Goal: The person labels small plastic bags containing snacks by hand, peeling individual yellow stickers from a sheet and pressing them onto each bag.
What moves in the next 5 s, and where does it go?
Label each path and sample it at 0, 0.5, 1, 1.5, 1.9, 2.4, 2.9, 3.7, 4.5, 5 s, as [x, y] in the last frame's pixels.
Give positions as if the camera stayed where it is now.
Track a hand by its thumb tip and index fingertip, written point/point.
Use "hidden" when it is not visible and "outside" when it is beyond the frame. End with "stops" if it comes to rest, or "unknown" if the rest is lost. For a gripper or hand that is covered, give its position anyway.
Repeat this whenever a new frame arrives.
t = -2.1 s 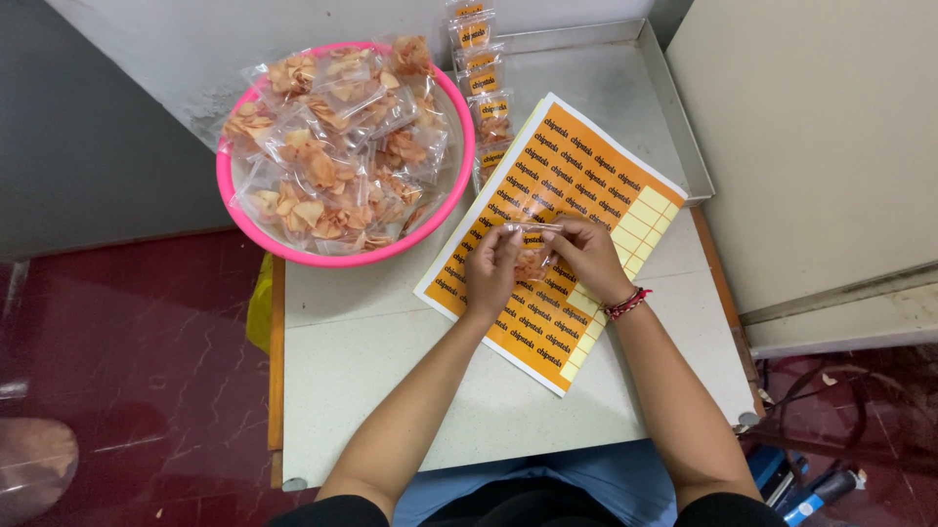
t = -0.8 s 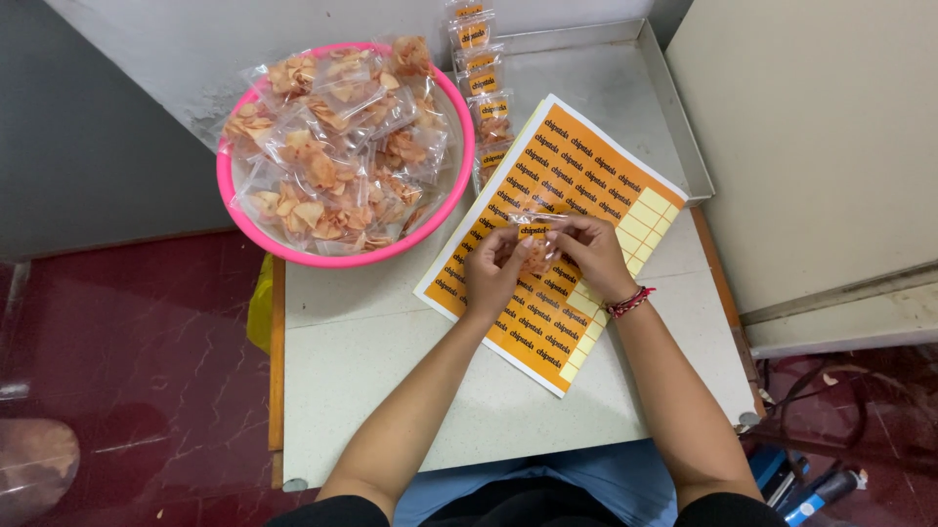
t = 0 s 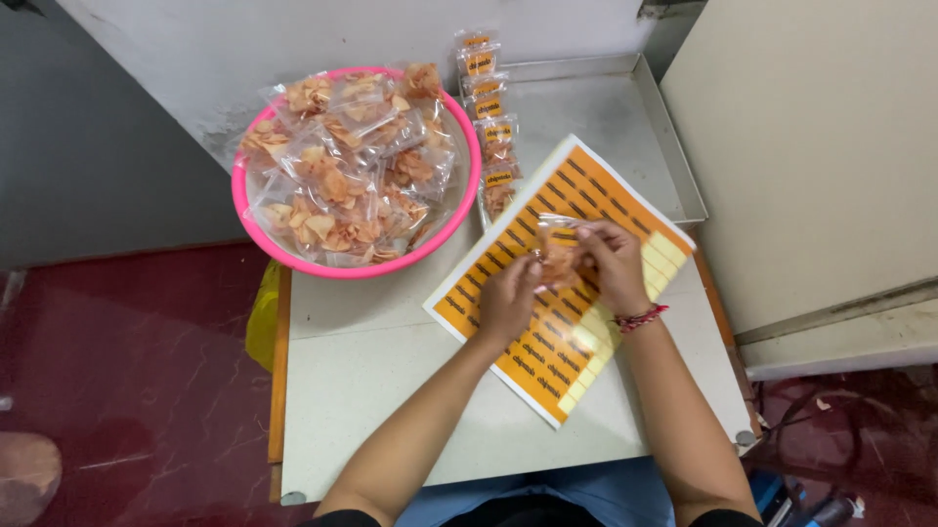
small clear snack bag with yellow label: [558, 250] [537, 173] [501, 202] [503, 195] [498, 158] stops
yellow-orange sticker sheet: [560, 280] [576, 319] [577, 318] [577, 318] [577, 318] [577, 318] [577, 318] [577, 318] [582, 314] [593, 232]
left hand: [535, 263]/[545, 259] [573, 301]/[575, 300] [571, 308]/[572, 305] [571, 310]/[572, 306] [571, 310]/[569, 306] [571, 310]/[567, 308] [569, 310]/[557, 315] [573, 313]/[574, 307] [574, 308]/[576, 300] [585, 337]/[577, 262]
right hand: [579, 230]/[579, 232] [554, 146]/[557, 151] [511, 189]/[528, 166] [506, 199]/[517, 173] [499, 171]/[517, 136] [489, 189]/[512, 127] [478, 186]/[507, 117] [656, 257]/[668, 243] [619, 350]/[647, 320] [648, 239]/[657, 214]

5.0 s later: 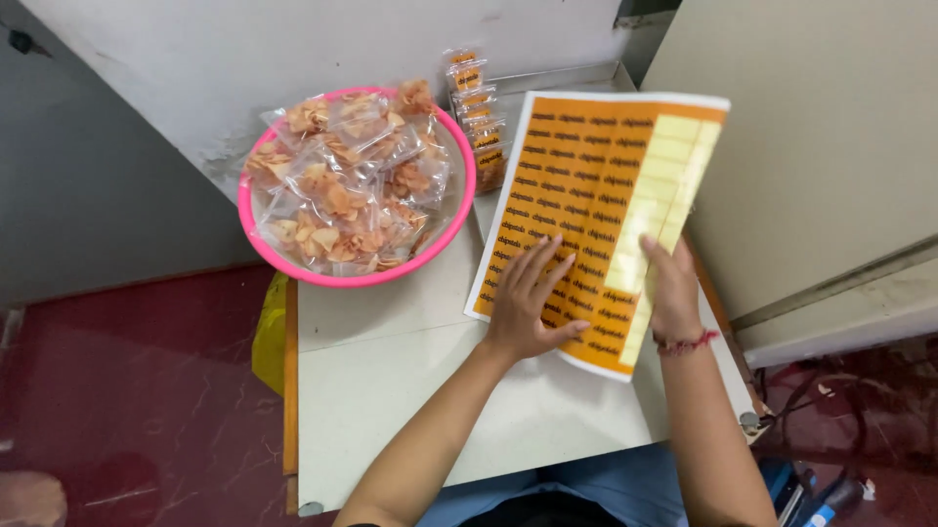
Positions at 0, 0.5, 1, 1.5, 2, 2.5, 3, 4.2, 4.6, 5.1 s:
yellow-orange sticker sheet: [589, 228] [547, 214] [539, 214] [538, 209] [545, 212] [552, 209] stops
left hand: [590, 328]/[576, 258] [584, 307]/[570, 249] [579, 298]/[566, 260] [575, 294]/[573, 260] [581, 304]/[569, 263] [576, 298]/[571, 262] stops
right hand: [642, 232]/[648, 208] [596, 232]/[585, 200] [587, 278]/[571, 253] [581, 270]/[570, 258] [570, 281]/[563, 264] [573, 275]/[565, 259] [566, 273]/[561, 258] [564, 265]/[565, 261] stops

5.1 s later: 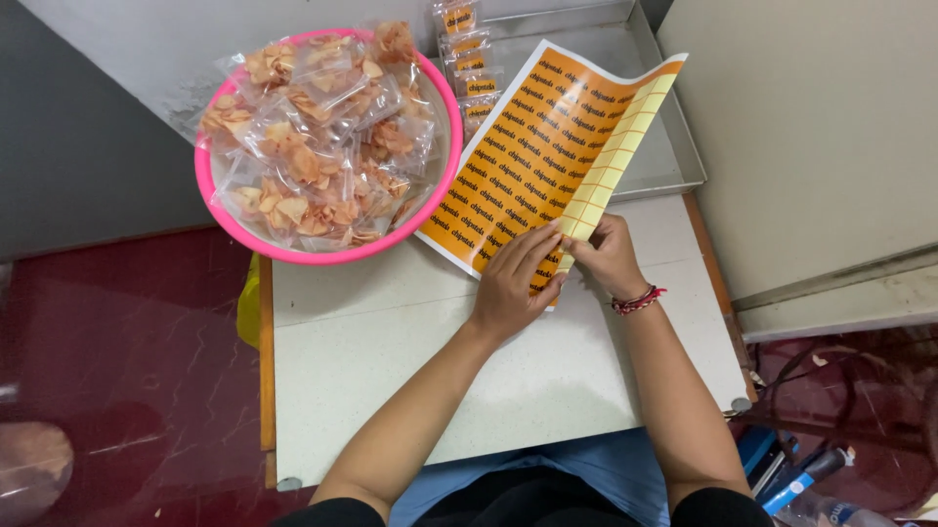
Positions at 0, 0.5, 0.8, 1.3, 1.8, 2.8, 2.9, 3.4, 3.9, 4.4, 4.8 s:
yellow-orange sticker sheet: [547, 174] [546, 175] [546, 176] [548, 175] [549, 179] [547, 183] [547, 184] [546, 183] [555, 192] stops
small yellow sticker: hidden hidden hidden hidden hidden [567, 224] [566, 224] [566, 191] [440, 154] [329, 122] [334, 128]
left hand: [568, 273]/[564, 237] [568, 273]/[559, 237] [567, 273]/[556, 238] [570, 274]/[556, 236] [576, 281]/[552, 229] [569, 288]/[555, 224] [570, 288]/[555, 223] [545, 271]/[516, 208] [525, 263]/[516, 214] [531, 262]/[519, 221] [532, 264]/[519, 225]
right hand: [554, 241]/[557, 235] [551, 240]/[558, 232] [544, 235]/[555, 231] [537, 234]/[554, 224] [541, 224]/[648, 174] [556, 225]/[558, 235] [555, 225]/[556, 234] [574, 200]/[576, 205] [421, 141]/[375, 114] [412, 133]/[348, 128] [382, 131]/[354, 130]

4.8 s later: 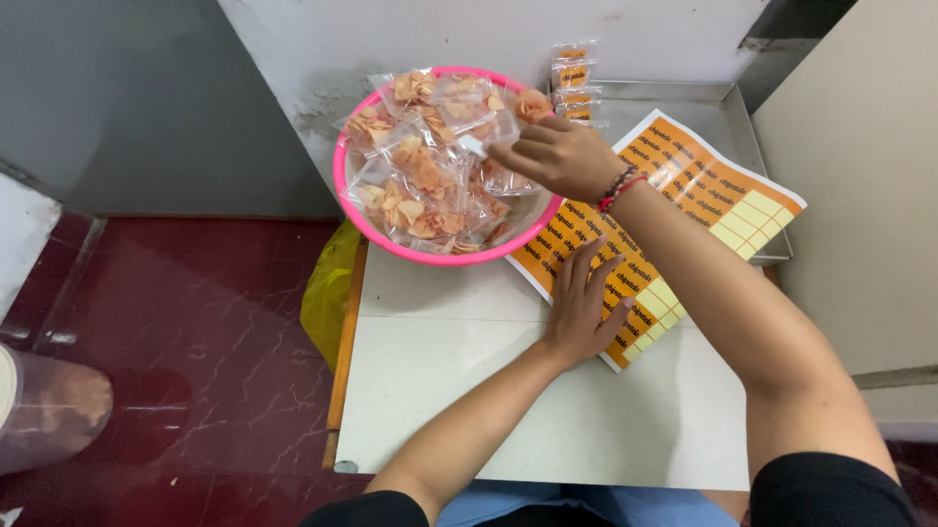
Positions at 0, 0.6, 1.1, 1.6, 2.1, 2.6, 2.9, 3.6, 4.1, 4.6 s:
small clear snack bag: [507, 171] [589, 192] [648, 265] [651, 272] [619, 277] [590, 265] [602, 276] stops
small yellow sticker: [472, 146] [634, 106] [684, 182] [697, 193] [649, 201] [645, 245] [616, 260] [607, 264] stops
left hand: [630, 299]/[621, 260] [633, 296]/[622, 257] [626, 306]/[617, 276] [631, 308]/[618, 260] [643, 310]/[619, 255] [608, 276]/[589, 256] [612, 268]/[606, 261] [603, 274]/[595, 279] [606, 279]/[594, 276] [611, 269]/[598, 277]
right hand: [512, 156]/[489, 151] [641, 169]/[647, 121] [664, 228]/[695, 189] [675, 230]/[710, 199] [647, 255]/[663, 205] [661, 247]/[658, 249] [630, 258]/[627, 261] [624, 263]/[620, 264] stops

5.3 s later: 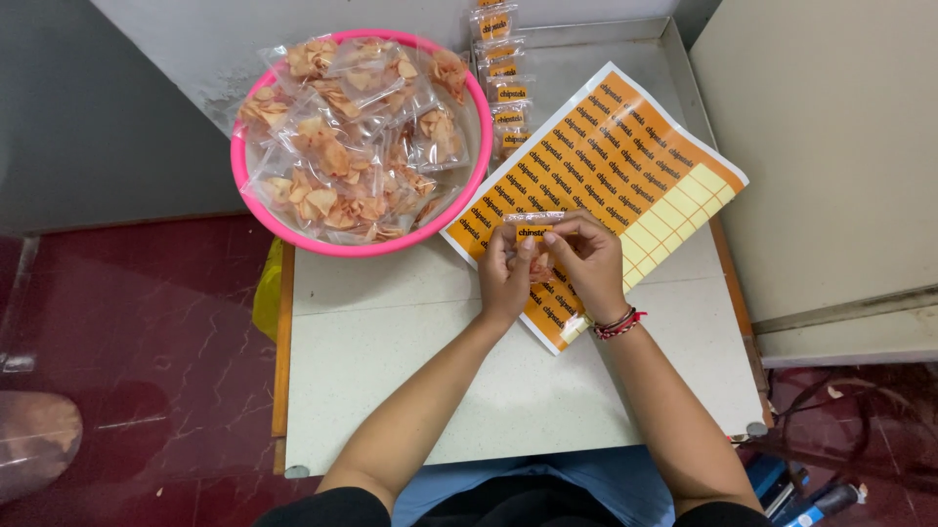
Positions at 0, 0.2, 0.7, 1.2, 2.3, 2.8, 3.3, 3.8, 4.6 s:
left hand: [535, 236]/[529, 248] [536, 238]/[529, 249] [537, 236]/[530, 248] [535, 238]/[528, 249] [519, 237]/[527, 251] [512, 240]/[525, 255] [526, 240]/[530, 256] [526, 241]/[538, 253] [572, 261]/[553, 251]
right hand: [547, 233]/[546, 233] [540, 235]/[544, 234] [538, 237]/[548, 235] [540, 237]/[550, 240] [543, 236]/[552, 239] [550, 235]/[561, 238] [557, 232]/[568, 239] [536, 239]/[542, 223] [548, 234]/[549, 230]

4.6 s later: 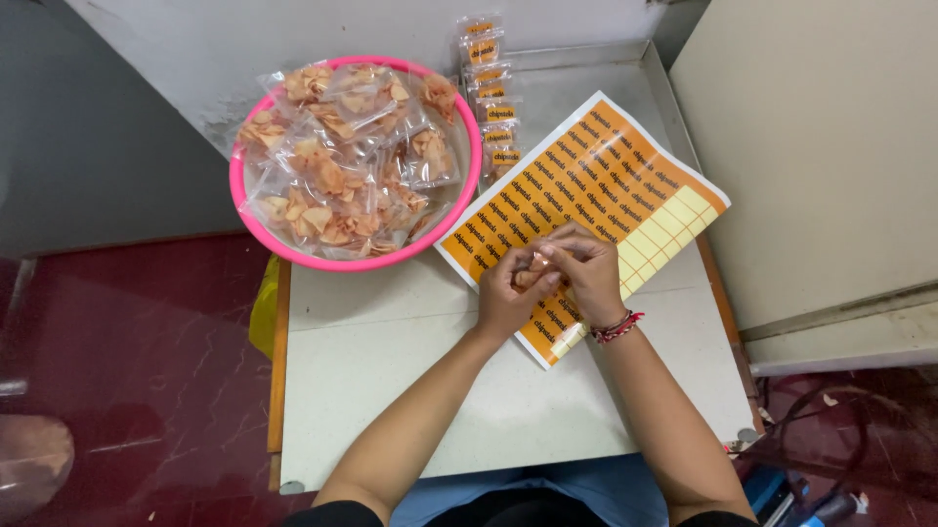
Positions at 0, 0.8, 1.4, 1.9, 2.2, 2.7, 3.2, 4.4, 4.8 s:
left hand: [561, 273]/[543, 264] [553, 266]/[536, 265] [546, 259]/[531, 262] [543, 259]/[528, 266] [534, 259]/[526, 267] [534, 257]/[528, 264] [550, 263]/[532, 262] [562, 272]/[543, 269] [561, 271]/[543, 270]
right hand: [537, 247]/[538, 243] [543, 239]/[543, 232] [542, 237]/[539, 228] [541, 242]/[540, 226] [529, 249]/[538, 263] [537, 247]/[540, 258] [535, 244]/[539, 253] [535, 253]/[537, 244] [534, 253]/[534, 239]

